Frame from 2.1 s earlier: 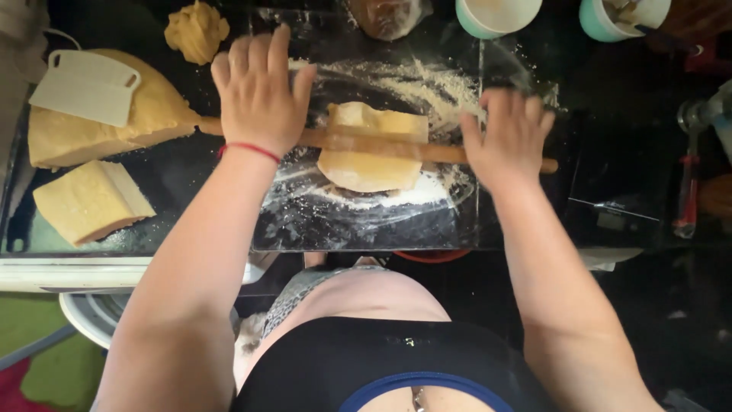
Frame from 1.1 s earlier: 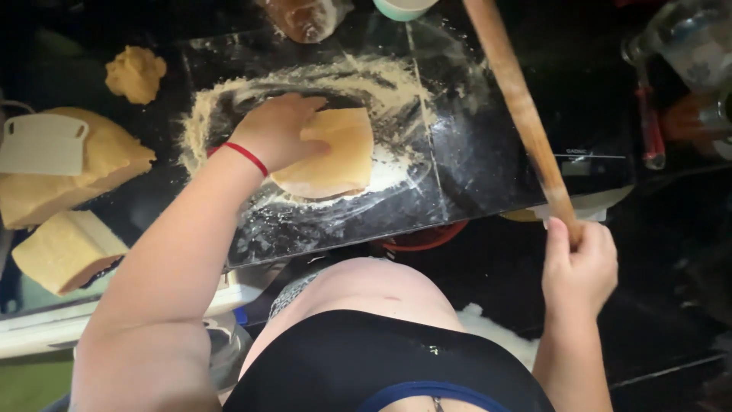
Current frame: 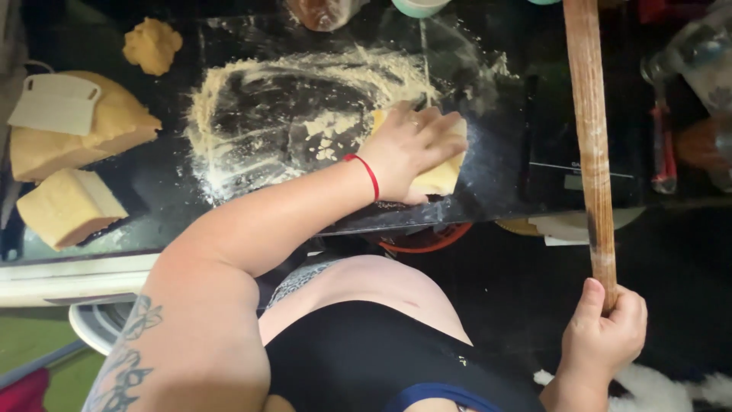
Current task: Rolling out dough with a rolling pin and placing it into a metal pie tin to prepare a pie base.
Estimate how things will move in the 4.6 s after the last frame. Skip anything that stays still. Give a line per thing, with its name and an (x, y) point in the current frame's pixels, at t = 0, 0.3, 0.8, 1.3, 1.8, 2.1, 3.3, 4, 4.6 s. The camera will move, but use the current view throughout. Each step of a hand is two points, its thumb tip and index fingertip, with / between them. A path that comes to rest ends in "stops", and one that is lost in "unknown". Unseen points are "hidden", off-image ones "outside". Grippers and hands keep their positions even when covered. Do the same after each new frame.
wooden rolling pin: (594, 137) (554, 123) (402, 117) (333, 168) (318, 161) (324, 141) (337, 121) (334, 153) (508, 135)
flat sheet of yellow dough: (421, 152) (341, 116) (323, 146) (318, 142) (318, 142) (318, 142) (318, 142) (318, 142) (317, 149)
left hand: (423, 205)/(462, 145) (357, 129)/(375, 115) (282, 145)/(281, 94) (231, 133)/(212, 106) (228, 135)/(207, 96) (236, 99)/(215, 55) (255, 95)/(235, 58) (240, 109)/(212, 64) (308, 129)/(305, 91)
right hand: (595, 280)/(598, 308) (581, 261)/(588, 277) (495, 190)/(517, 192) (399, 155)/(424, 152) (391, 131)/(398, 108) (385, 85)/(397, 57) (396, 75)/(417, 92) (400, 163)/(412, 152) (546, 232)/(555, 238)

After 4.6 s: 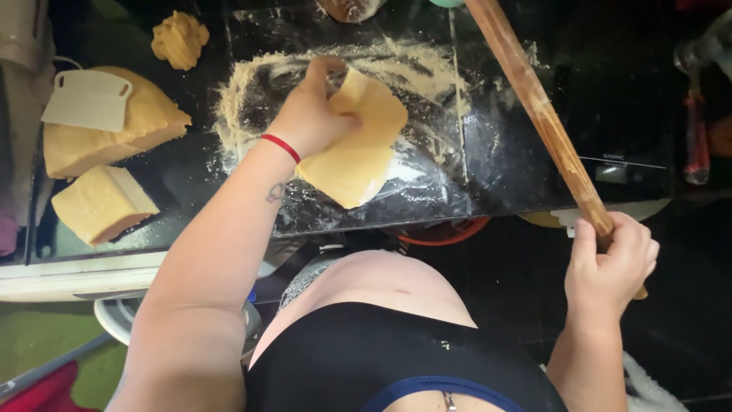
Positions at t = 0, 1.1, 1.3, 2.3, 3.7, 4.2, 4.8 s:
wooden rolling pin: (547, 124) (515, 118) (457, 121) (373, 123) (363, 102) (404, 115) (505, 120)
flat sheet of yellow dough: (352, 138) (356, 124) (355, 127) (355, 127) (355, 127) (355, 127) (348, 128)
left hand: (348, 118)/(344, 79) (401, 149)/(391, 114) (306, 105)/(289, 82) (270, 103)/(247, 68) (272, 66)/(241, 22) (252, 94)/(228, 57) (310, 122)/(307, 93)
right hand: (585, 223)/(594, 229) (581, 196)/(598, 194) (528, 155)/(547, 147) (446, 75)/(439, 50) (417, 62)/(429, 25) (465, 143)/(484, 133) (543, 195)/(555, 185)

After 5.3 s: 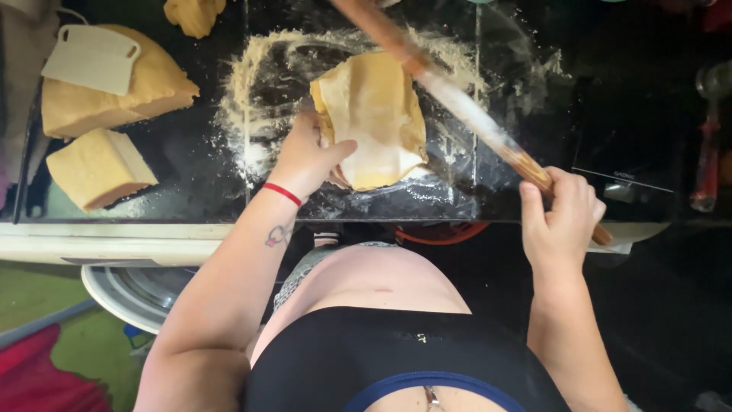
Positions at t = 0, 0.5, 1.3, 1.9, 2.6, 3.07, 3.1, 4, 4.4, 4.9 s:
wooden rolling pin: (469, 114) (385, 171) (382, 148) (386, 128) (430, 173) (380, 145) (382, 140) (376, 144) (380, 97) (376, 124)
left hand: (349, 143)/(315, 115) (290, 136)/(278, 103) (292, 106)/(277, 71) (364, 66)/(353, 22) (305, 104)/(287, 66) (275, 91)/(253, 45) (275, 91)/(254, 45) (282, 114)/(255, 73) (289, 4)/outside (286, 83)/(262, 35)
right hand: (528, 187)/(542, 175) (437, 190)/(455, 165) (438, 129)/(458, 96) (445, 152)/(466, 139) (494, 180)/(510, 167) (452, 113)/(467, 103) (454, 104)/(468, 92) (438, 128)/(457, 93) (473, 40)/(483, 37) (453, 135)/(468, 112)

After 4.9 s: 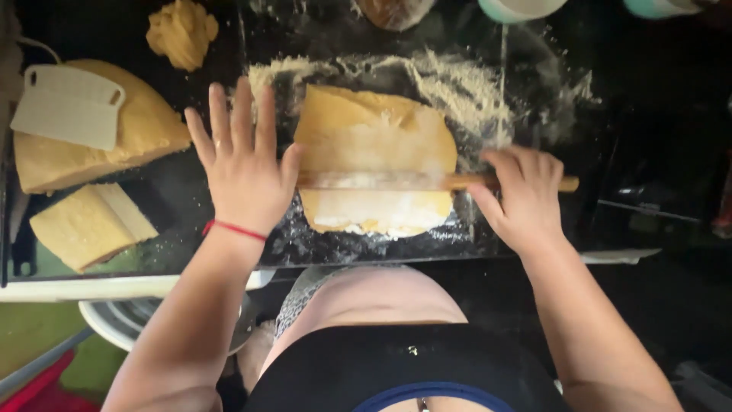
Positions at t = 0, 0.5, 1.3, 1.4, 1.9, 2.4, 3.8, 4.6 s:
wooden rolling pin: (395, 181) (391, 124) (390, 151) (387, 178) (385, 211) (383, 201) (633, 214) (505, 181)
flat sheet of yellow dough: (375, 159) (375, 159) (375, 159) (375, 159) (375, 159) (375, 159) (366, 159) (403, 174)
left hand: (297, 144)/(267, 94) (296, 32)/outside (308, 107)/(270, 50) (303, 161)/(271, 113) (288, 170)/(263, 123) (290, 142)/(261, 91) (352, 117)/(342, 84) (334, 206)/(306, 172)
right hand: (475, 185)/(490, 157) (510, 61)/(522, 67) (485, 124)/(505, 86) (478, 176)/(495, 138) (465, 191)/(488, 145) (468, 162)/(487, 121) (630, 335)/(650, 330) (587, 262)/(601, 246)

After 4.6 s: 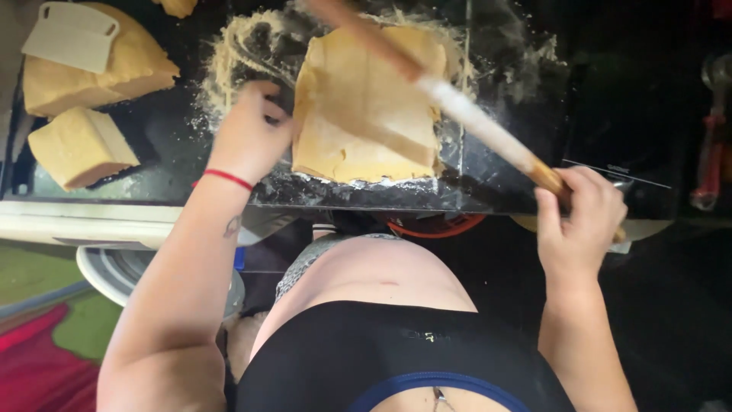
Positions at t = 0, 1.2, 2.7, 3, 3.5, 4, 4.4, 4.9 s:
wooden rolling pin: (463, 111) (369, 161) (371, 70) (374, 50) (372, 114) (566, 103) (542, 116) (538, 111)
flat sheet of yellow dough: (368, 105) (369, 83) (369, 83) (369, 83) (369, 83) (374, 96) (348, 83) (315, 93)
left hand: (294, 120)/(273, 90) (278, 155)/(257, 111) outside outside (276, 43)/(257, 8) (373, 52)/outside (304, 17)/outside (247, 89)/(238, 79)
right hand: (541, 190)/(555, 176) (441, 177)/(455, 146) (486, 34)/(500, 44) outside (463, 133)/(479, 127) (580, 220)/(595, 219) (589, 236)/(605, 233) (593, 225)/(610, 220)

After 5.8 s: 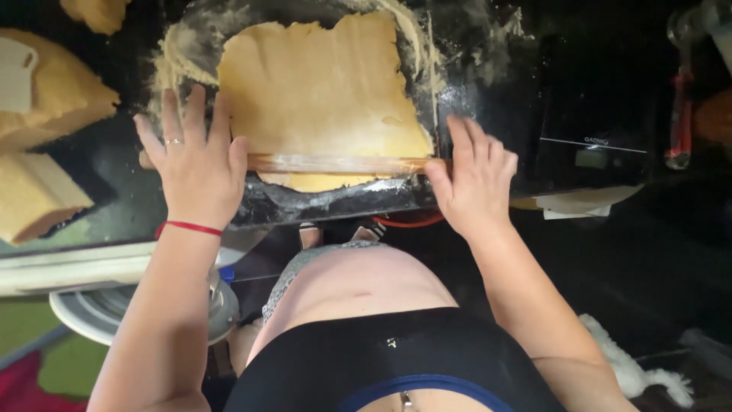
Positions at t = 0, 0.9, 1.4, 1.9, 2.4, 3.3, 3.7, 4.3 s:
wooden rolling pin: (326, 164) (317, 118) (321, 175) (310, 153) (311, 135) (313, 125) (302, 44) (298, 80)
left hand: (238, 134)/(222, 97) (247, 59)/(206, 3) (258, 190)/(226, 142) (240, 147)/(194, 103) (219, 128)/(184, 88) (227, 144)/(208, 107) (208, 8)/outside (218, 70)/(198, 25)
right hand: (427, 163)/(450, 119) (428, 65)/(448, 21) (430, 169)/(444, 152) (409, 108)/(425, 59) (442, 68)/(444, 44) (438, 108)/(449, 78) outside (423, 75)/(431, 37)

